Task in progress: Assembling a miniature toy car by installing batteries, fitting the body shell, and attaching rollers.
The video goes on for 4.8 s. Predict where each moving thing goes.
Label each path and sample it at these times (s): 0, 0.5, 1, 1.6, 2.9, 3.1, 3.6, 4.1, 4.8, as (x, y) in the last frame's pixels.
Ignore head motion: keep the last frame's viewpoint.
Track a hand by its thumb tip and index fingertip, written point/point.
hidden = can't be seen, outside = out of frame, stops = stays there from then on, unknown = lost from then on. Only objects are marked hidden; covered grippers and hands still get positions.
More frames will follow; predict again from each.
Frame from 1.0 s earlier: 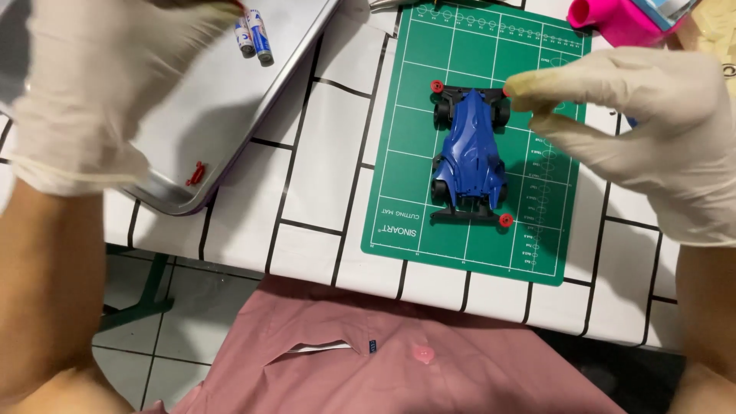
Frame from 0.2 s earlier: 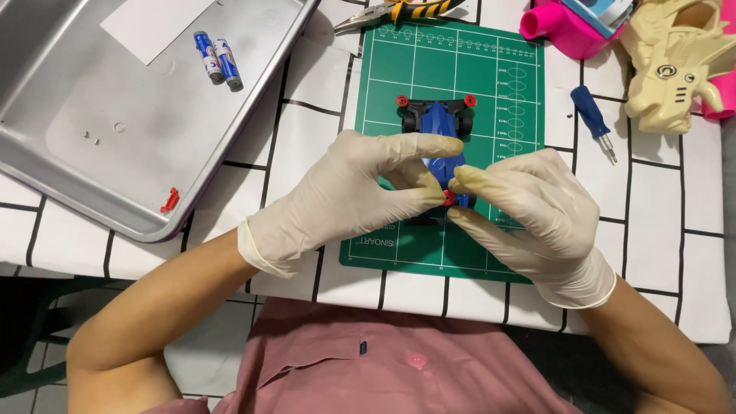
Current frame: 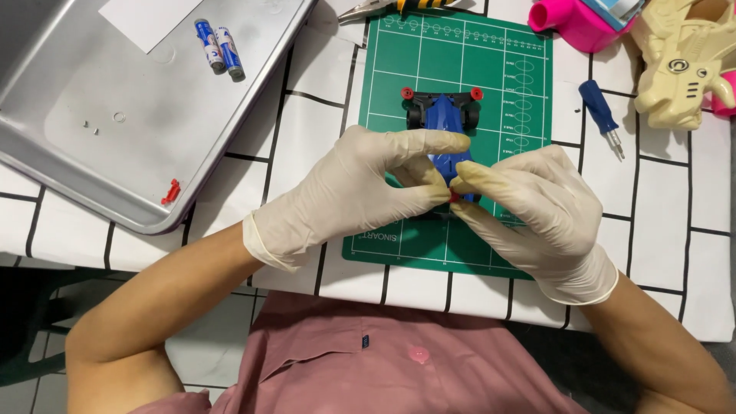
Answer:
small red roller: (454, 197) (447, 202) (409, 223) stops
left hand: (445, 194)/(466, 146) (446, 188)/(460, 145) (434, 161)/(443, 132) (430, 168)/(441, 135) (428, 166)/(441, 136) (429, 166)/(440, 136) (429, 166)/(442, 136) (435, 161)/(449, 131) (174, 6)/outside
right hand: (451, 190)/(471, 169) (446, 189)/(461, 166) (414, 207)/(400, 193) (412, 204)/(399, 189) (397, 220)/(392, 193) (408, 206)/(388, 193) (395, 220)/(392, 196) (468, 192)/(584, 155) (496, 156)/(585, 32)

